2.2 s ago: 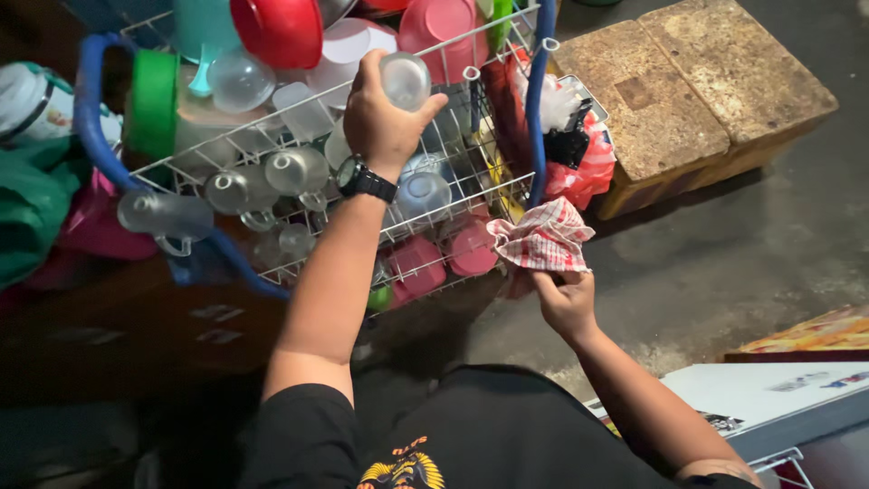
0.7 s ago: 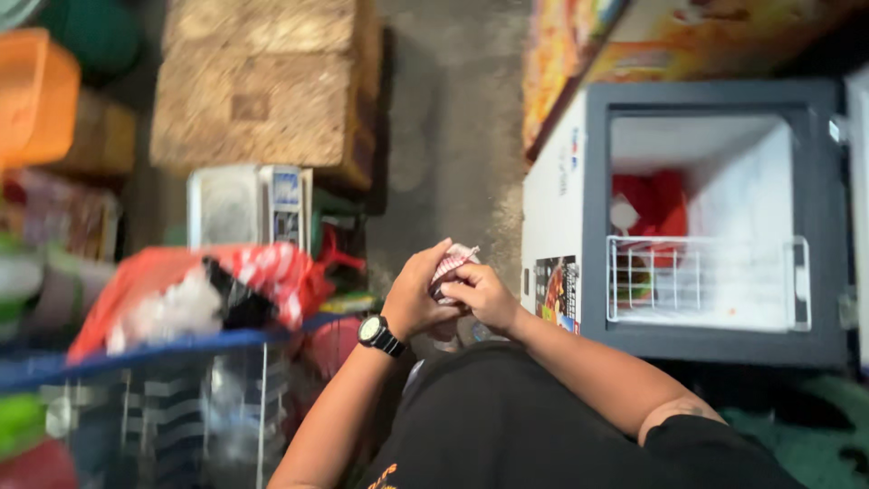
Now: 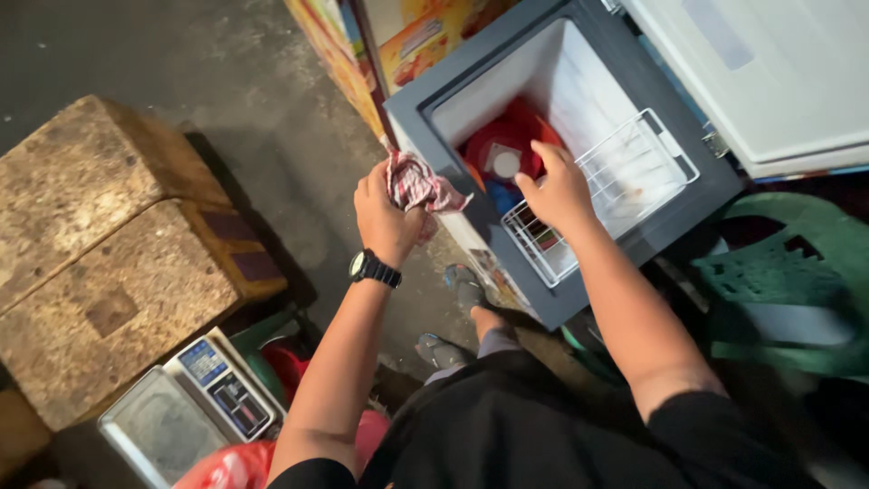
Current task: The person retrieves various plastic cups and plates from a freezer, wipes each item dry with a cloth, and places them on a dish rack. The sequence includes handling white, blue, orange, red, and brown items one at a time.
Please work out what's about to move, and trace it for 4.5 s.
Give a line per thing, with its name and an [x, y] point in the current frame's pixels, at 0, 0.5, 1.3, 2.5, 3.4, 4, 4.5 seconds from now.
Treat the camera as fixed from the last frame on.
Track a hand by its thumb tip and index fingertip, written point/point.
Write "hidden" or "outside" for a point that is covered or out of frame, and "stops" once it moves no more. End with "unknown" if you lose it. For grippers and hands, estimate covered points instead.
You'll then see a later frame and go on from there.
red and white checked cloth: [421, 187] [452, 144] [456, 132] [438, 291] [442, 384] [413, 366] [332, 410]
white mug with purple interior: hidden hidden hidden [441, 231] [410, 335] [360, 434] outside
left hand: [415, 208]/[394, 166] [440, 151]/[438, 122] [449, 151]/[445, 114] [434, 263]/[390, 226] [400, 370]/[397, 357] [304, 454]/[302, 446] outside
right hand: [520, 177]/[535, 142] [486, 157]/[504, 151] [490, 171]/[517, 159] [486, 233]/[436, 230] [455, 369]/[412, 313] [441, 360]/[420, 343] [448, 466]/[405, 456]

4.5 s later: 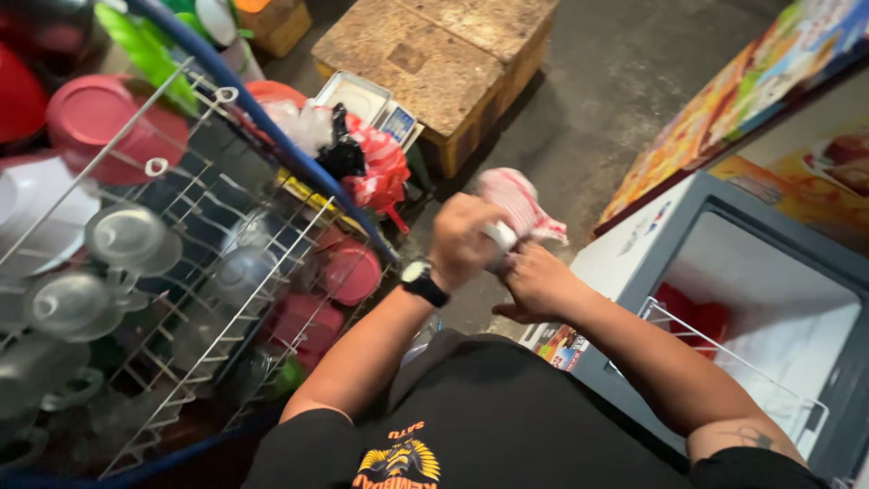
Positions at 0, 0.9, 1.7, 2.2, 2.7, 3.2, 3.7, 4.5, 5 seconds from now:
red and white checked cloth: [519, 204] [533, 250] [461, 296] [383, 291] [308, 259] [394, 278] [360, 207] [274, 202] [238, 209]
white mug with purple interior: [497, 238] [466, 247] [395, 274] [327, 257] [345, 250] [360, 256] [366, 267] [130, 162] [120, 138]
left hand: [488, 229]/[504, 216] [447, 240]/[442, 219] [391, 259]/[392, 241] [324, 247]/[323, 235] [301, 247]/[332, 236] [298, 248]/[364, 222] [342, 262]/[371, 230] [187, 178]/[84, 151] [165, 142]/[83, 115]
right hand: [496, 315]/[492, 276] [477, 282]/[459, 256] [401, 336]/[390, 311] [389, 296]/[382, 277] [313, 291]/[302, 262] [416, 250]/[403, 235] [389, 223]/[367, 208] [264, 217]/[255, 165] [222, 169]/[199, 151]

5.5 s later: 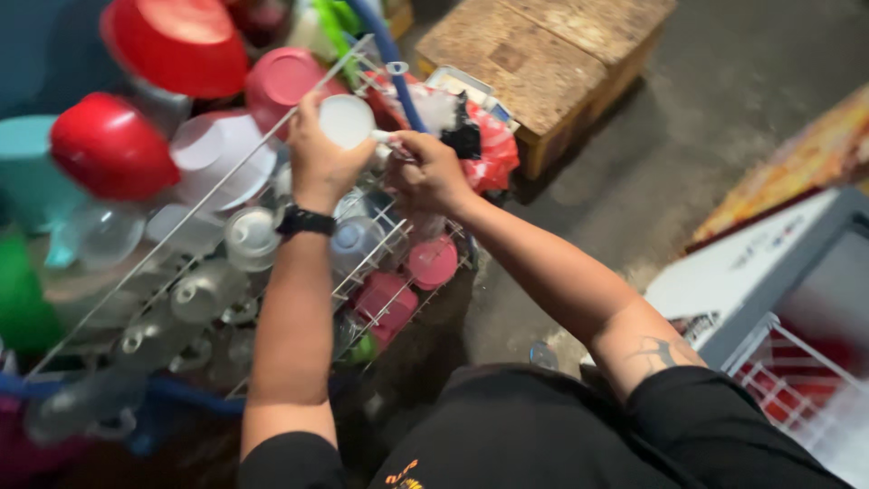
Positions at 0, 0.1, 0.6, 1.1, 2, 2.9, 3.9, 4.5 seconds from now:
red and white checked cloth: [410, 183] [412, 177] [491, 169] [684, 251] [831, 278] [826, 277] [741, 236] [604, 270]
white mug with purple interior: [345, 124] [353, 121] [386, 89] stops
blue plastic mug: hidden hidden hidden hidden hidden hidden outside [569, 226]
left hand: [368, 136]/[318, 95] [380, 135]/[333, 88] [548, 216]/[515, 145] [665, 284]/[708, 229] [828, 283]/[830, 261] [823, 279]/[822, 260] [756, 248]/[746, 225] [590, 255]/[559, 211]
right hand: [402, 161]/[391, 139] [406, 158]/[397, 132] [492, 158]/[497, 129] [715, 233]/[698, 216] [742, 322]/[746, 317] [689, 324]/[689, 325] outside [583, 273]/[581, 225]

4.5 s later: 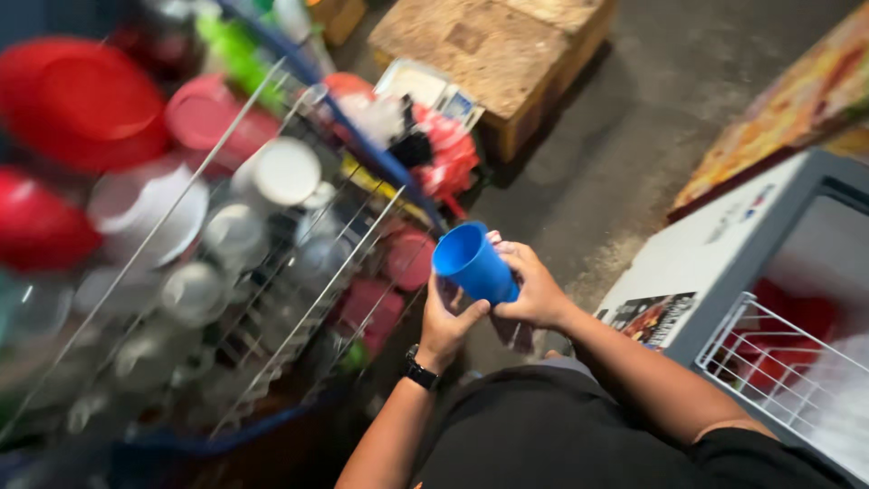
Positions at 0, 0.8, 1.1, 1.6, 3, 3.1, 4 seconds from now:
red and white checked cloth: [511, 306] [325, 302] [408, 286] [465, 269] [419, 258] [419, 257] [468, 219]
blue plastic mug: [475, 265] [357, 336] [387, 332] [439, 316] [468, 274] [472, 275] [418, 283]
left hand: [487, 301]/[461, 255] [383, 336]/[331, 309] [394, 351]/[376, 308] [442, 332]/[437, 285] [471, 300]/[464, 269] [478, 304]/[464, 272] [443, 292]/[389, 265]
right hand: [497, 305]/[492, 257] [363, 335]/[337, 321] [420, 336]/[401, 350] [447, 324]/[442, 322] [421, 232]/[400, 253] [419, 235]/[404, 256] [466, 231]/[474, 194]

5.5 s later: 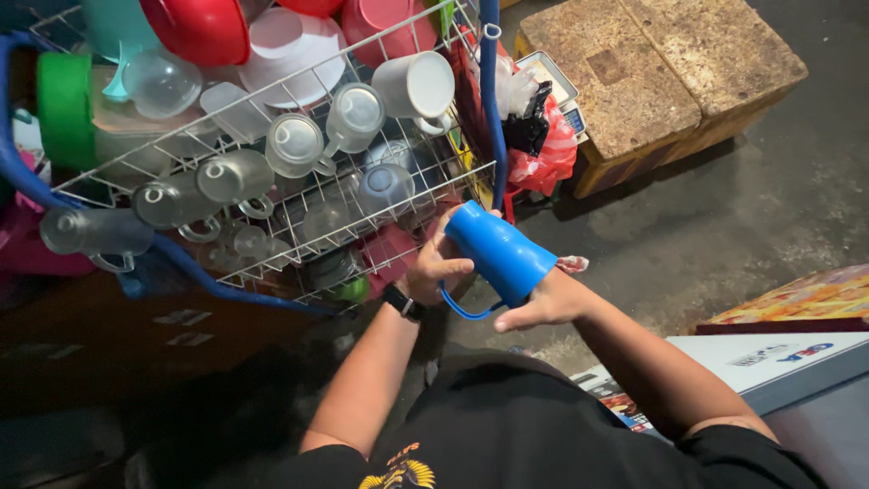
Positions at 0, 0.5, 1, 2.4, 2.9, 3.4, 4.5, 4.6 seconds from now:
red and white checked cloth: [570, 265] [556, 254] [540, 252] [493, 201] [498, 235] [518, 236] [609, 200] [601, 209]
blue plastic mug: [500, 254] [479, 252] [484, 249] [481, 292] [473, 299] [480, 263] [479, 25] [475, 29]
left hand: [470, 269]/[477, 208] [453, 217]/[456, 213] [467, 221]/[455, 196] [484, 223]/[472, 206] [477, 218]/[473, 207] [469, 204]/[465, 186] [522, 2]/outside [516, 0]/outside
right hand: [497, 329]/[477, 242] [499, 332]/[487, 281] [492, 292]/[469, 270] [490, 225]/[476, 233] [473, 280]/[467, 248] [513, 270]/[506, 272] [600, 206]/[587, 209] [594, 220]/[580, 223]

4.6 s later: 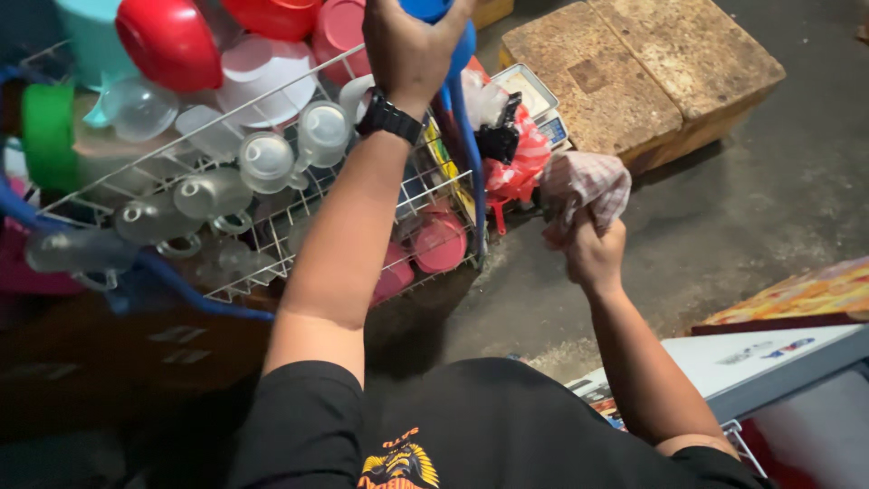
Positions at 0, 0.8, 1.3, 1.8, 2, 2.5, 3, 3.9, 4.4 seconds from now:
red and white checked cloth: [587, 190] [559, 216] [537, 278] [635, 334] [704, 328] outside [817, 343] stops
blue plastic mug: [445, 24] [461, 50] [461, 50] [461, 50] [461, 50] hidden hidden hidden hidden
left hand: outside [481, 104]/[442, 56] [545, 326]/[532, 257] [628, 330]/[632, 338] [680, 307]/[681, 321] outside [821, 403]/[848, 408] [819, 400]/[844, 404] [815, 399]/[844, 402]
right hand: [580, 202]/[568, 206] [557, 236]/[547, 229] [550, 263]/[528, 260] [633, 339]/[625, 323] [699, 332]/[705, 315] outside [786, 400]/[782, 412] [712, 370]/[704, 387] [704, 388]/[702, 390]

